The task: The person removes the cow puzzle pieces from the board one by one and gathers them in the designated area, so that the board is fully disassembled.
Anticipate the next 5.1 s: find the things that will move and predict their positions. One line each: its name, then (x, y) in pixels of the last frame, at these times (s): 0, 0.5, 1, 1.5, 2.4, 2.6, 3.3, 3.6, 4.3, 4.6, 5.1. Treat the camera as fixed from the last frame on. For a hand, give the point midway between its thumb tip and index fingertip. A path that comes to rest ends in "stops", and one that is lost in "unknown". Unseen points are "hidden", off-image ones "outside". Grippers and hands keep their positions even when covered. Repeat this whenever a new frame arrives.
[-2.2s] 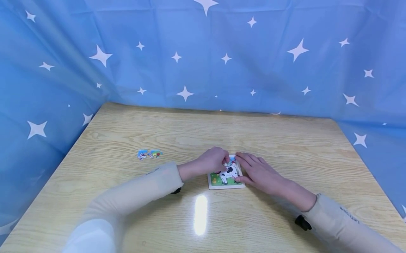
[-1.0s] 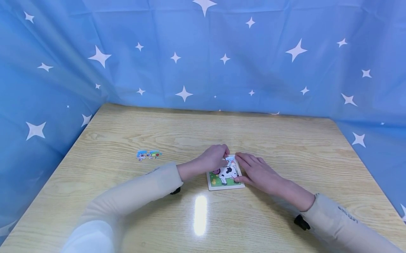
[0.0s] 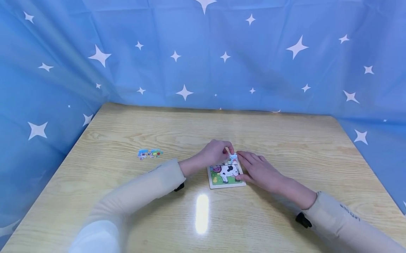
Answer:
blue sky corner puzzle piece: (233, 158) (232, 157) (227, 158) (219, 157) (201, 154) (197, 154) (186, 153) (183, 152) (174, 150) (171, 151) (168, 151)
left hand: (235, 157) (233, 155) (228, 154) (220, 154) (202, 151) (198, 151) (187, 150) (184, 149) (175, 148) (172, 148) (169, 149)

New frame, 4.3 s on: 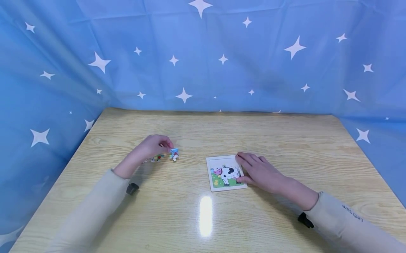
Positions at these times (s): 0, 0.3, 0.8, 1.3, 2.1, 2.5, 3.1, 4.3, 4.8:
left hand: (176, 151) (172, 151) (169, 153) (168, 153) (171, 153) (175, 155) (184, 159) (205, 170) (213, 172)

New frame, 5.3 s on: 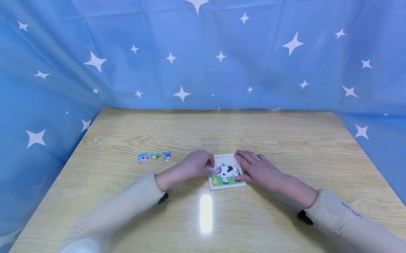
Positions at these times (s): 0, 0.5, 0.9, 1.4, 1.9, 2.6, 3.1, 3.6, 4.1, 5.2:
pink cow face puzzle piece: (216, 170) (216, 169) (216, 169) (215, 170) (216, 169) (216, 170) (216, 170) (210, 167) (202, 167) (179, 164)
left hand: (217, 172) (217, 174) (217, 173) (217, 173) (217, 171) (217, 170) (217, 168) (210, 164) (202, 162) (178, 160)

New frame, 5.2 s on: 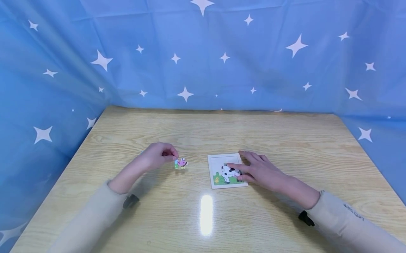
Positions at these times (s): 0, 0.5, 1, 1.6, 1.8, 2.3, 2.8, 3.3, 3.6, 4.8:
pink cow face puzzle piece: (181, 163) (172, 165) (162, 164) (152, 166) (150, 166) (144, 166) stops
left hand: (181, 159) (172, 162) (162, 161) (152, 161) (148, 161) (143, 162) (143, 160) (142, 160) (142, 161) (161, 162)

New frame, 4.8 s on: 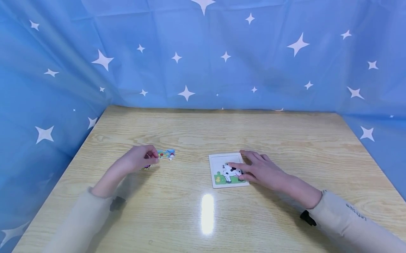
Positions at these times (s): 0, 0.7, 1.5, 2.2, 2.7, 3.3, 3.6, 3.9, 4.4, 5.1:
left hand: (163, 161) (177, 164) (195, 167) (209, 169) (217, 170) (225, 170) (227, 169) (230, 169) (232, 170) (232, 171)

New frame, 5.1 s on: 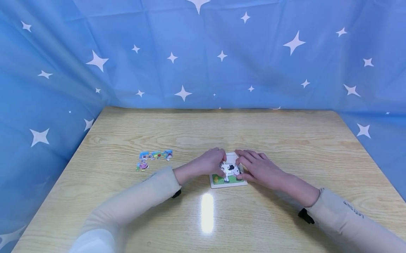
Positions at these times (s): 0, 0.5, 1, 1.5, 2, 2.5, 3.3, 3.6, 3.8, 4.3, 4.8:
black and white cow body puzzle piece: (226, 169) (227, 168) (229, 169) (227, 167) (222, 169) (214, 169) (198, 170) (192, 170) (188, 168) (178, 166) (171, 167)
left hand: (230, 171) (230, 169) (231, 163) (229, 162) (224, 161) (216, 161) (201, 162) (194, 161) (191, 161) (181, 158) (174, 160)

